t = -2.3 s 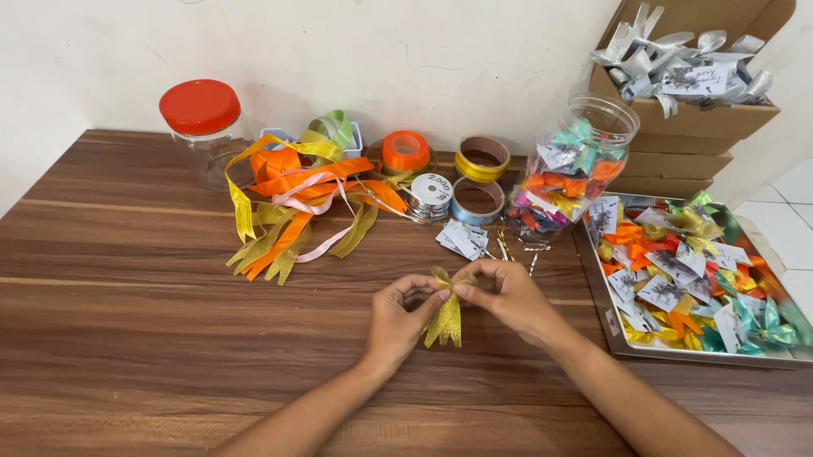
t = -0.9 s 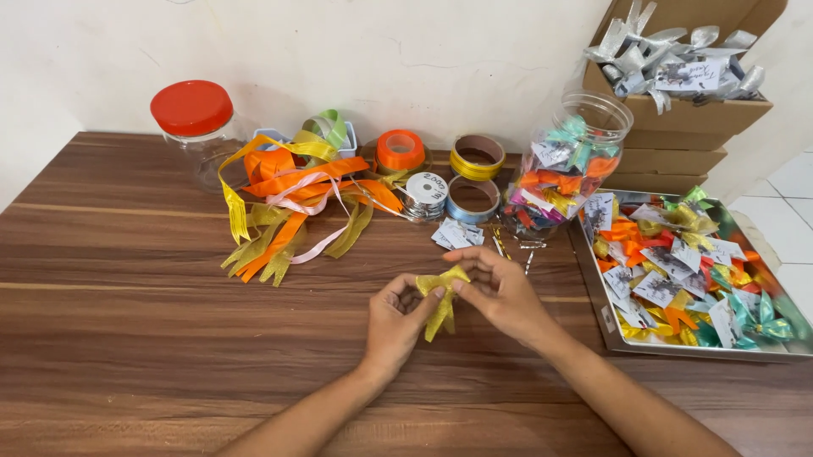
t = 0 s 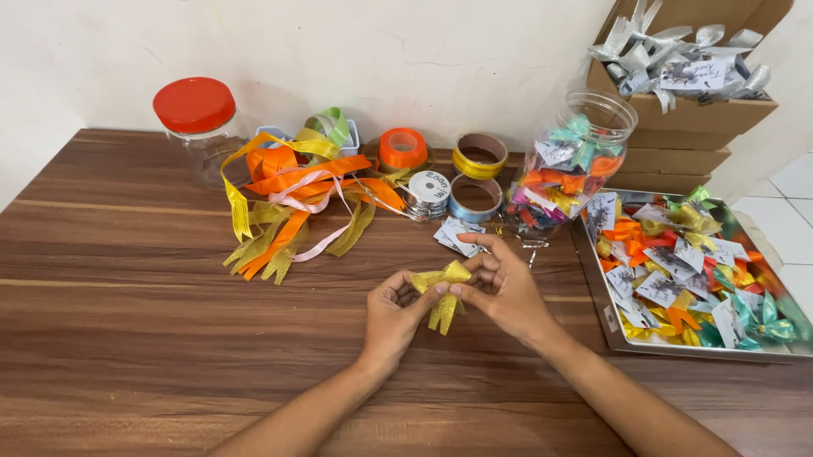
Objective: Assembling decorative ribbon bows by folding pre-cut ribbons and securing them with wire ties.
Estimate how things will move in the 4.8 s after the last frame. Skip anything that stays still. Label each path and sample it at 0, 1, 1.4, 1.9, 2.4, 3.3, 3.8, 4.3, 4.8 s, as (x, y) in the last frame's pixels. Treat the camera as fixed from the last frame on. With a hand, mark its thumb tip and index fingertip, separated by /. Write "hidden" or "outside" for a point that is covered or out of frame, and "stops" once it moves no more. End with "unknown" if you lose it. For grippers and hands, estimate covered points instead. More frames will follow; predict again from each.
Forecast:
left hand: (453, 286)/(438, 283) (449, 281)/(444, 282) (440, 275)/(435, 274) (440, 278)/(431, 268) (451, 284)/(443, 273) (450, 288)/(446, 278) (436, 275)/(432, 254) (427, 276)/(427, 289) (424, 270)/(417, 293)
right hand: (450, 293)/(462, 237) (448, 286)/(459, 243) (450, 291)/(459, 239) (460, 274)/(458, 240) (467, 264)/(455, 256) (452, 285)/(454, 276) (458, 280)/(459, 279) (456, 290)/(451, 278) (451, 285)/(451, 278)

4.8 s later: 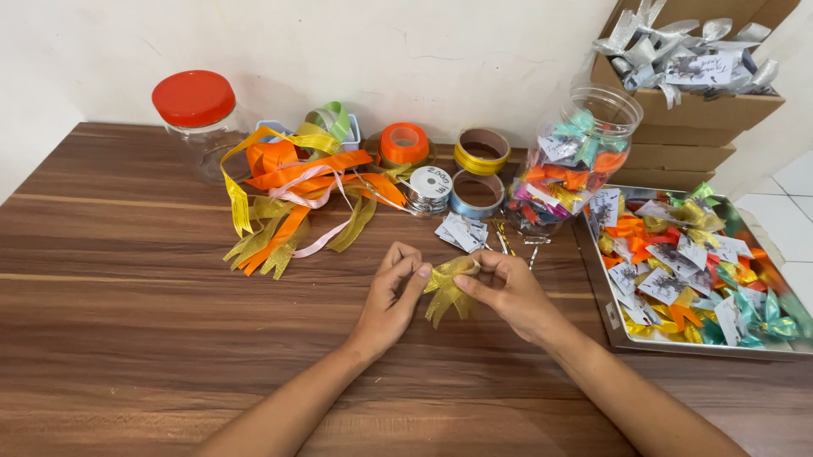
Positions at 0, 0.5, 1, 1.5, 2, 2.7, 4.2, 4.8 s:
left hand: (426, 267)/(419, 289) (452, 287)/(436, 254) (457, 285)/(447, 264) (456, 289)/(449, 281) (452, 287)/(445, 278) stops
right hand: (453, 282)/(452, 274) (454, 276)/(455, 268) (453, 277)/(452, 270) (459, 280)/(462, 256) (451, 283)/(446, 280) (454, 287)/(450, 289) (450, 295)/(448, 278) (463, 293)/(455, 272)

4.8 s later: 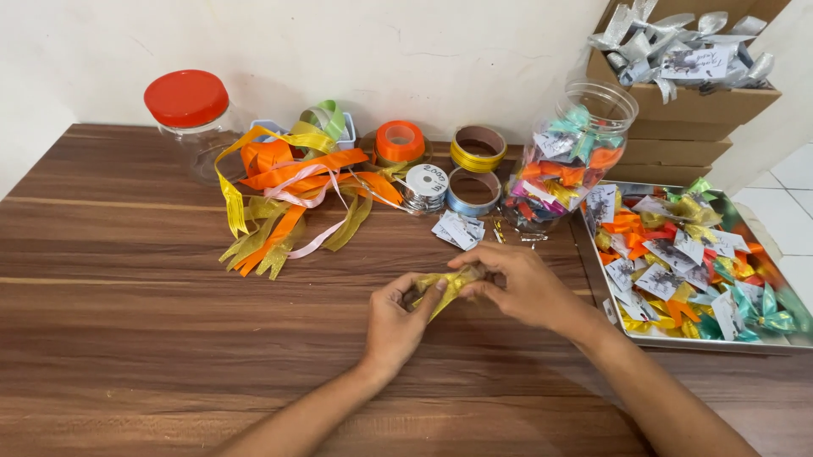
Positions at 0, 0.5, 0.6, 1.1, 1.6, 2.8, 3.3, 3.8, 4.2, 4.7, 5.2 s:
sheer gold ribbon bow: (443, 286) (450, 287) (452, 288) (441, 272) (448, 274) (456, 292) (455, 292) (462, 288) (457, 286) stops
left hand: (447, 281)/(443, 277) (453, 288)/(453, 285) (452, 289)/(451, 288) (440, 276)/(439, 276) (449, 284)/(446, 280) (456, 289)/(450, 280) (445, 294)/(447, 283) (452, 297)/(460, 284) (446, 283)/(438, 270) (452, 293)/(449, 280) (446, 292)/(453, 284)
right hand: (460, 292)/(452, 270) (462, 261)/(456, 262) (462, 262)/(455, 263) (447, 285)/(446, 241) (456, 287)/(452, 241) (457, 295)/(454, 284) (455, 296)/(453, 286) (458, 291)/(455, 290) (458, 291)/(454, 278) stops

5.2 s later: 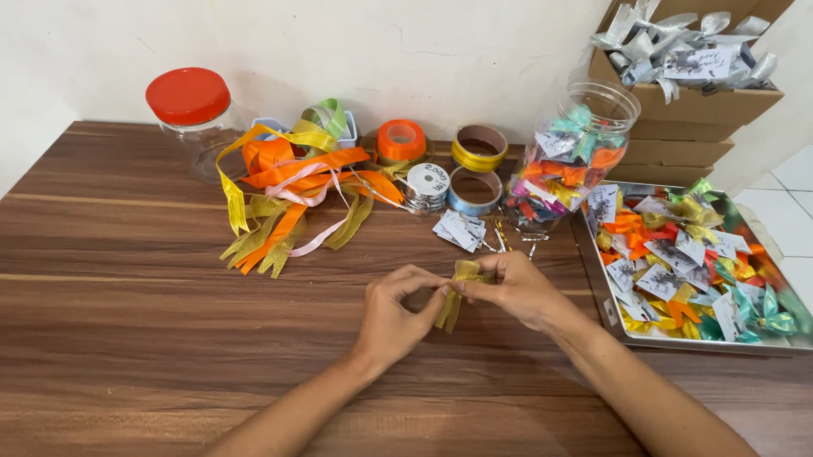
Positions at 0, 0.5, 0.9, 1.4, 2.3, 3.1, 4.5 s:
sheer gold ribbon bow: (456, 288) (451, 297) (453, 310) (447, 278) (456, 289) (443, 275) (448, 274)
left hand: (446, 291)/(453, 283) (448, 296)/(447, 282) (450, 306)/(446, 288) (441, 283)/(437, 269) (458, 294)/(452, 283) (441, 276)/(437, 272) (446, 278)/(436, 269)
right hand: (455, 290)/(452, 280) (454, 295)/(453, 283) (462, 310)/(457, 290) (461, 274)/(462, 255) (449, 280)/(454, 235) (449, 288)/(453, 249) (447, 288)/(447, 279)

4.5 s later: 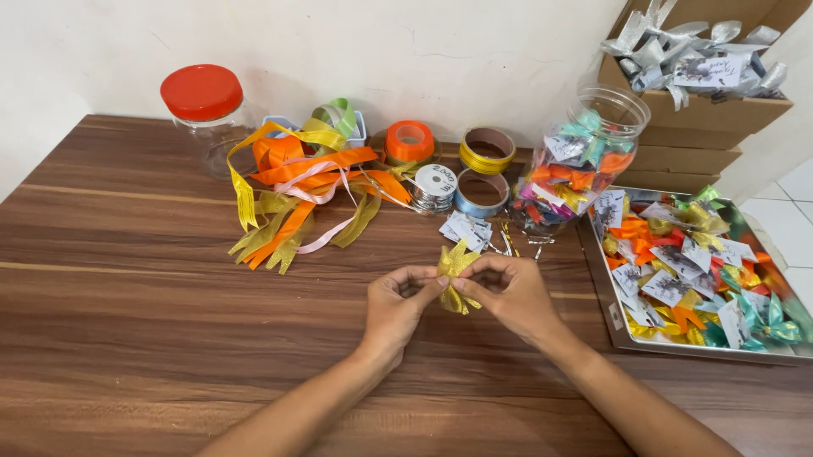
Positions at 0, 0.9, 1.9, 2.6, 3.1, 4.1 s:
sheer gold ribbon bow: (456, 275) (451, 277) (460, 301) (464, 300) (463, 291) (462, 302)
left hand: (454, 280)/(443, 270) (451, 275)/(441, 264) (462, 298)/(456, 285) (457, 306)/(448, 287) (464, 294)/(455, 269) (461, 303)/(460, 297)
right hand: (454, 290)/(455, 281) (456, 282)/(450, 265) (466, 287)/(461, 245) (468, 302)/(455, 264) (469, 296)/(467, 261) (458, 297)/(459, 282)

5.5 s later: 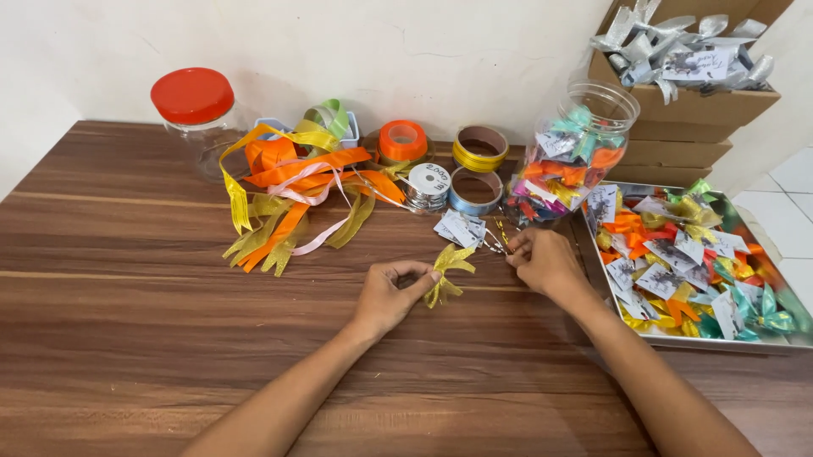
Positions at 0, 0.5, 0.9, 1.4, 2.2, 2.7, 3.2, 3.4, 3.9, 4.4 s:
sheer gold ribbon bow: (445, 272) (444, 269) (438, 262) (454, 268) (455, 281) stops
silver wire twist tie: hidden hidden (521, 224) hidden hidden (443, 272) (443, 275) (444, 278) (462, 285) (456, 280)
left hand: (441, 275)/(442, 269) (440, 272)/(440, 266) (435, 263)/(433, 258) (450, 272)/(449, 267) (450, 281)/(450, 282) (451, 272)/(457, 273) (454, 283)/(452, 278) stops
right hand: (512, 262)/(512, 250) (513, 254)/(513, 252) (526, 228)/(525, 220) (458, 275)/(449, 266) (450, 278)/(449, 274) (447, 273)/(455, 274) (446, 283)/(454, 281) (444, 286)/(453, 283) (448, 286)/(449, 270) (451, 284)/(447, 275)

